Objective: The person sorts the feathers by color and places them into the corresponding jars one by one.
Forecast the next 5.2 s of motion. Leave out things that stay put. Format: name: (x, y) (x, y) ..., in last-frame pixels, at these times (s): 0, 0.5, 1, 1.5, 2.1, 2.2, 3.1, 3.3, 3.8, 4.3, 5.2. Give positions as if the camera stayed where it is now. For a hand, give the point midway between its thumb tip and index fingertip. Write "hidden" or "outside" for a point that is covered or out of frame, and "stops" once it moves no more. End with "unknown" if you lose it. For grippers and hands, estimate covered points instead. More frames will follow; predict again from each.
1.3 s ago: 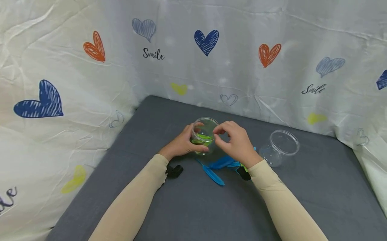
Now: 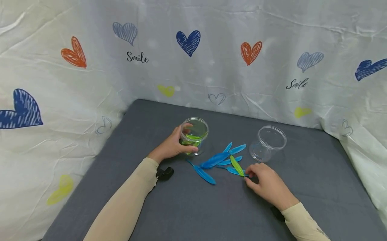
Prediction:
green feather: (236, 165) (236, 165) (237, 166) (236, 167) (237, 168) (238, 168) (236, 161) (230, 155) (216, 137) (202, 129) (191, 132)
right hand: (232, 176) (234, 178) (234, 179) (236, 178) (237, 179) (238, 178) (235, 170) (232, 165) (219, 143) (207, 134) (193, 132)

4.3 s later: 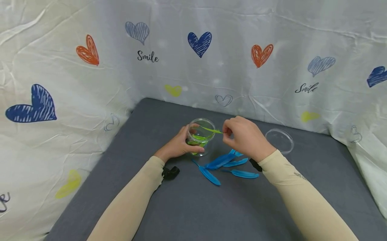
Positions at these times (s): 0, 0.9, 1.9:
green feather: (211, 130) (200, 133) hidden
right hand: (215, 135) (200, 132) (221, 139)

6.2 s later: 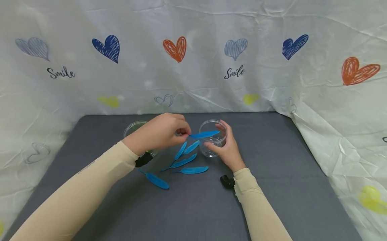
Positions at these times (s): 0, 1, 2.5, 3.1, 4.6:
broad blue feather: (204, 135) (214, 135) (212, 142) stops
left hand: (176, 137) (192, 132) (171, 152) (171, 154) (169, 150)

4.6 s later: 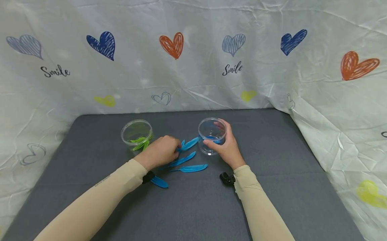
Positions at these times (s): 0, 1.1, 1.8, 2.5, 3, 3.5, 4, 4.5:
short blue feather: (189, 144) (183, 121) (204, 127) (209, 130) (209, 136) hidden hidden hidden
left hand: (168, 149) (162, 124) (181, 127) (190, 129) (191, 131) (178, 137) (160, 151) (135, 162)

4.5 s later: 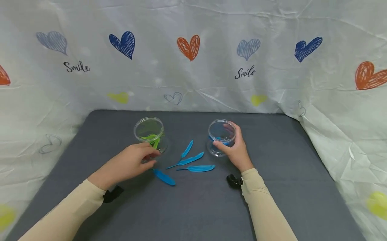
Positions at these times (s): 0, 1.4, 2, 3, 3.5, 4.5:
long blue feather: (164, 177) (166, 176) (166, 174) (171, 170) (188, 150) (215, 130)
left hand: (147, 159) (140, 168) (137, 169) (139, 168) (152, 148) (186, 126)

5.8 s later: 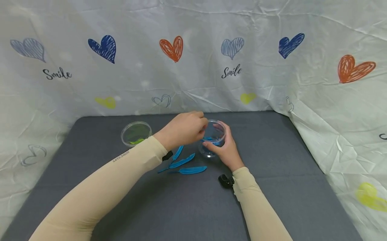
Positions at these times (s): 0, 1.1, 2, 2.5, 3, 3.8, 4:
left hand: (191, 131) (169, 147) (159, 164) (157, 163) (158, 160) (157, 162) (156, 162)

